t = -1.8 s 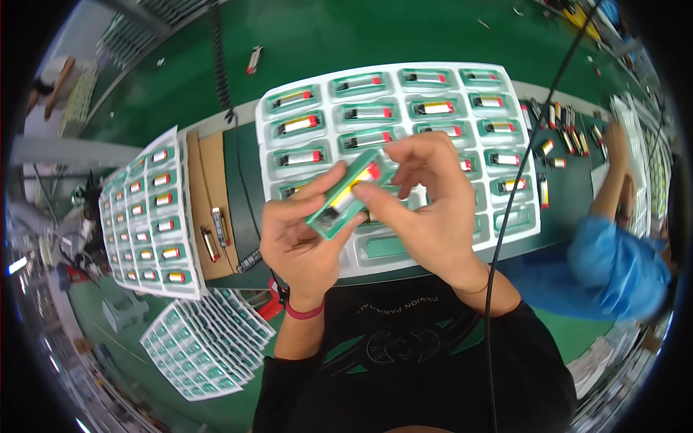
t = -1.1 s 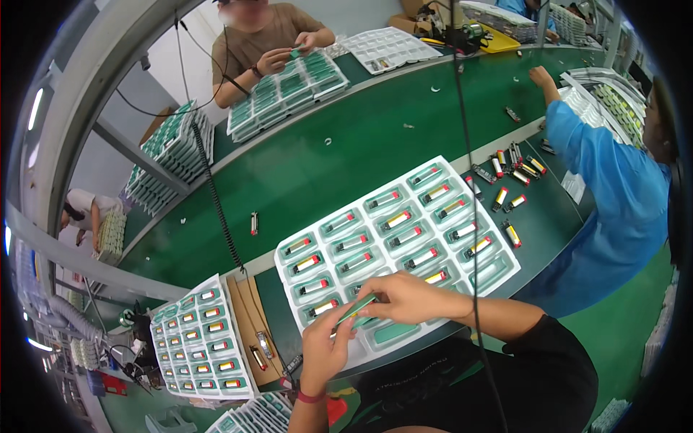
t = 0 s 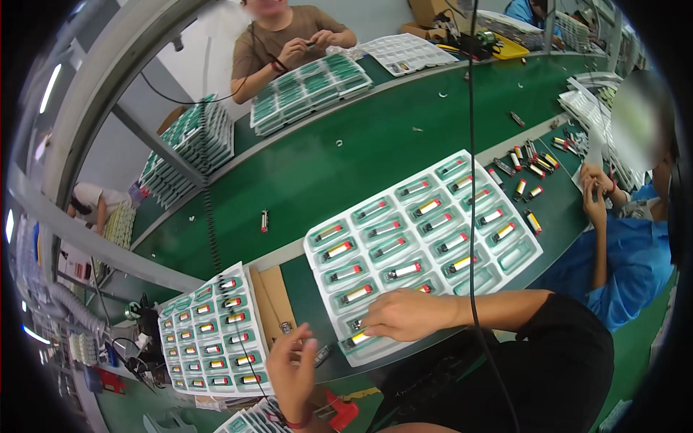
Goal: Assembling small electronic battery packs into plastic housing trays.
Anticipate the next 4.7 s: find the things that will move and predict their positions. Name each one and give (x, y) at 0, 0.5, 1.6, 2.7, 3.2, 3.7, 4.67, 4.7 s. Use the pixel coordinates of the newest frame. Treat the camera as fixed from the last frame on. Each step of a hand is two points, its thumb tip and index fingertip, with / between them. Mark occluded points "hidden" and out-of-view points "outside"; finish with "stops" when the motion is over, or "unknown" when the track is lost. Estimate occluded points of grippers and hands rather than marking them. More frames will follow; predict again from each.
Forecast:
green plastic housing: (363, 334) (373, 311) (385, 336) stops
red-capped battery pack: (360, 338) (377, 309) (384, 337) stops
green plastic housing: (426, 320) (426, 320) (426, 320) (426, 320) (426, 320) (427, 310) (420, 273) (421, 271)
red-capped battery pack: (264, 221) (264, 221) (375, 262) (403, 264) (462, 228) (462, 233) (456, 222) (455, 220)
left hand: (313, 343)/(306, 328) (243, 243)/(242, 244) (383, 293)/(352, 261) (361, 283)/(358, 268) (431, 323)/(429, 301) (423, 311)/(424, 299) (425, 287)/(396, 263) (429, 285)/(401, 262)
right hand: (370, 336)/(376, 328) (396, 308)/(390, 299) (391, 296)/(383, 265) (420, 273)/(406, 260) (473, 239)/(459, 220) (458, 253)/(451, 237) (462, 242)/(459, 223) (463, 237)/(458, 220)

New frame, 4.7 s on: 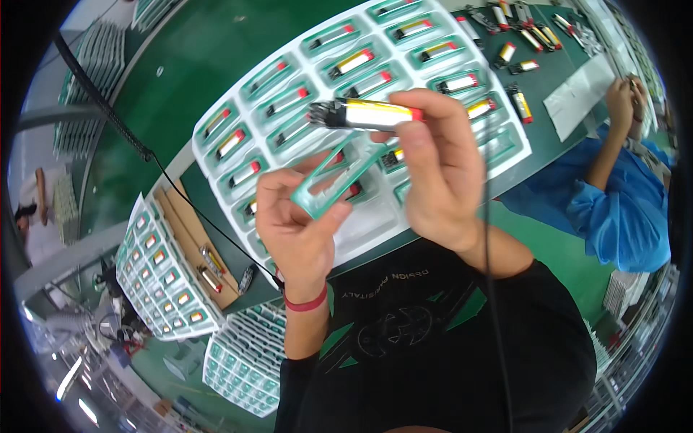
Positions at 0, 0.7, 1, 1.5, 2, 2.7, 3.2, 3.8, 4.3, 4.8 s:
green plastic housing: (337, 173) (331, 181) (306, 159) (332, 160) (323, 162) (291, 166) (292, 177) (306, 197) (317, 195) (329, 194)
red-capped battery pack: (366, 115) (326, 121) (380, 139) (334, 165) (322, 162) (293, 167) hidden hidden hidden hidden
left hand: (347, 205)/(297, 168) (350, 199)/(328, 153) (313, 185)/(265, 160) (315, 188)/(274, 168) (312, 185)/(273, 171) (301, 187)/(253, 178) (293, 192)/(292, 167) (314, 212)/(315, 197) (319, 208)/(316, 194) (324, 215)/(324, 197)
right hand: (402, 131)/(395, 95) (372, 138)/(373, 99) (405, 147)/(403, 111) (331, 177)/(328, 136) (327, 169)/(322, 134) (304, 167)/(320, 127) (326, 183)/(324, 154) (342, 219)/(358, 197) (347, 211)/(345, 191) (344, 212)/(337, 189)

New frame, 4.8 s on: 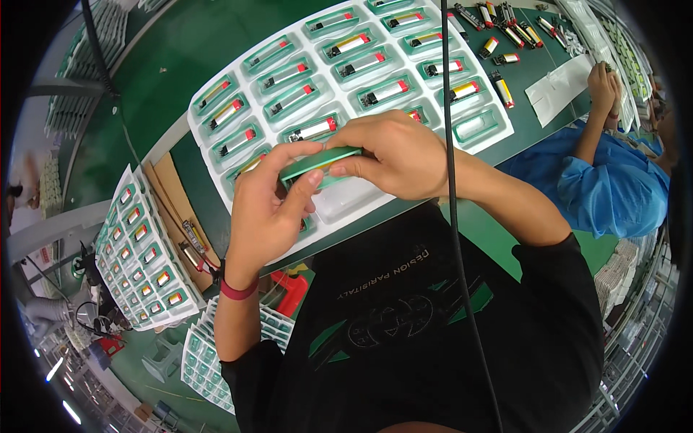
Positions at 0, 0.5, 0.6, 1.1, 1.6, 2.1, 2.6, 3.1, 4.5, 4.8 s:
green plastic housing: (321, 163) (332, 169) (345, 197) stops
green plastic housing: (419, 153) (419, 153) (419, 153) (419, 153) (419, 153) (419, 153) (419, 153) (419, 153) (309, 114) (289, 116)
red-capped battery pack: (229, 255) (229, 255) (229, 255) (229, 255) (227, 253) (232, 173) (228, 99) (265, 74) (316, 37) (298, 78)
left hand: (319, 172)/(319, 158) (321, 185)/(325, 159) (334, 212)/(340, 182) (338, 203)/(332, 192) (233, 261)/(222, 246) (242, 191)/(202, 167) (201, 127)/(195, 102) (206, 85)/(218, 66) (335, 129)/(306, 82) (325, 120)/(295, 83)
right hand: (338, 170)/(332, 149) (345, 176)/(349, 164) (366, 198)/(365, 180) (373, 192)/(367, 182) (360, 222)/(338, 208) (275, 182)/(247, 138) (264, 110)/(244, 65) (319, 76)/(296, 57) (346, 54)/(339, 13) (330, 81)/(318, 48)

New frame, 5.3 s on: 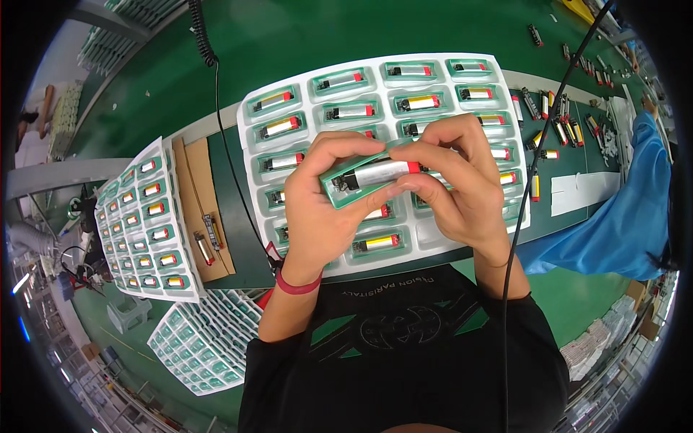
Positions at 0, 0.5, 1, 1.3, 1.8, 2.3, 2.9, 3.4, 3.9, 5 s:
green plastic housing: (363, 176) (358, 172) (341, 154) (355, 166) (367, 180) (371, 195) (384, 189) (473, 226) (437, 231) (437, 231)
red-capped battery pack: (376, 174) (366, 170) (372, 146) hidden hidden hidden hidden (471, 229) (437, 230) (437, 230)
red-capped battery pack: (212, 231) (212, 231) (212, 231) (212, 231) (212, 231) (212, 231) (212, 231) (212, 231) (212, 231) (343, 191)
left hand: (401, 191)/(375, 149) (392, 183)/(372, 147) (327, 181)/(326, 129) (335, 176)/(341, 153) (350, 180)/(356, 168) (351, 199)/(356, 179) (353, 185)/(362, 167) (300, 182)/(303, 155) (217, 242)/(201, 237) (313, 215)/(303, 174)
right hand: (401, 185)/(399, 151) (391, 173)/(400, 146) (358, 167)/(375, 121) (380, 176)/(390, 152) (378, 192)/(383, 181) (382, 214)/(393, 201) (397, 197)/(401, 181) (472, 233)/(480, 220) (403, 286)/(399, 247) (381, 200)/(375, 161)

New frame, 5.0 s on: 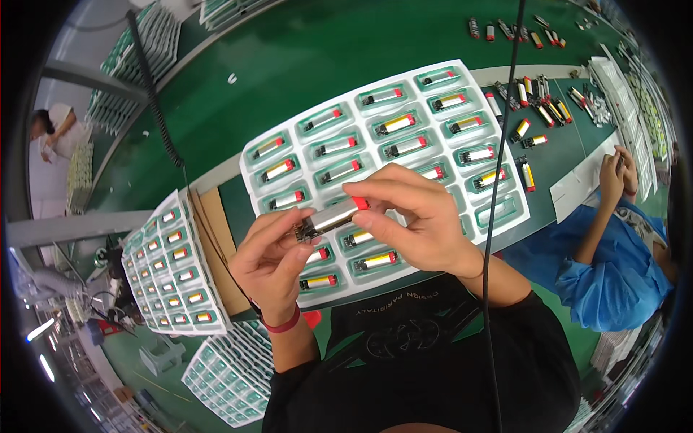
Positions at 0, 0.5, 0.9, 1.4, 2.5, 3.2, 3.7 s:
green plastic housing: (497, 212) (497, 212) (497, 212) (497, 212) (470, 221) (352, 190) (350, 203)
red-capped battery pack: (331, 219) (319, 196) (323, 179) (348, 175) (498, 170) (401, 183) (354, 198)
left hand: (304, 242)/(290, 209) (287, 186)/(291, 169) (306, 172)/(311, 156) (334, 164)/(330, 143) (484, 229)/(489, 201) (358, 216)/(328, 171) (353, 223)/(321, 188)
right hand: (360, 221)/(346, 189) (375, 210)/(361, 192) (401, 201)/(389, 182) (431, 201)/(423, 177) (514, 191)/(516, 168) (417, 198)/(421, 165) (382, 207)/(367, 178)

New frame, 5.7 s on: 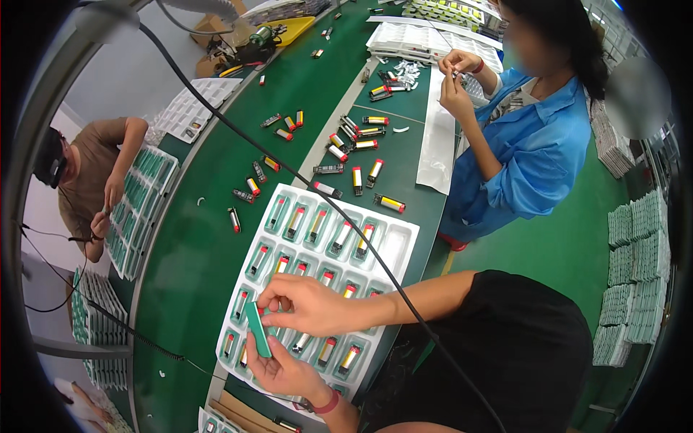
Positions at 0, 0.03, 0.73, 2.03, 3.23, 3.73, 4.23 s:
white plastic tray: (314, 287) (314, 287) (314, 287) (314, 287) (314, 297) (308, 296) (290, 332)
green plastic housing: (330, 396) (330, 396) (330, 396) (330, 396) (326, 402) (324, 404) outside
red-capped battery pack: (330, 396) (330, 396) (330, 396) (330, 396) (328, 401) (326, 402) outside
green plastic housing: (349, 358) (349, 358) (349, 358) (349, 358) (350, 358) (347, 359) (327, 398)
red-capped battery pack: (349, 358) (349, 358) (349, 358) (349, 358) (350, 358) (347, 359) (329, 399)
green plastic housing: (374, 293) (374, 293) (374, 293) (374, 293) (380, 300) (376, 301) (359, 342)
red-capped battery pack: (374, 294) (374, 294) (374, 294) (374, 294) (380, 299) (376, 300) (360, 342)
green plastic housing: (258, 329) (257, 329) (291, 334) (406, 243) (386, 260) (391, 259) (386, 287)
red-capped battery pack: (261, 313) (261, 313) hidden (405, 245) (386, 260) (391, 259) (384, 289)
left hand: (266, 340)/(247, 333) (266, 340)/(247, 334) (288, 344)/(281, 333) outside (271, 393)/(273, 396) (255, 388)/(256, 389) (221, 423)/(220, 421)
right hand: (267, 325)/(262, 306) (266, 326)/(261, 308) (304, 334)/(295, 320) (410, 233)/(396, 228) (340, 193)/(348, 183) (332, 185)/(337, 191) (320, 202)/(311, 201)

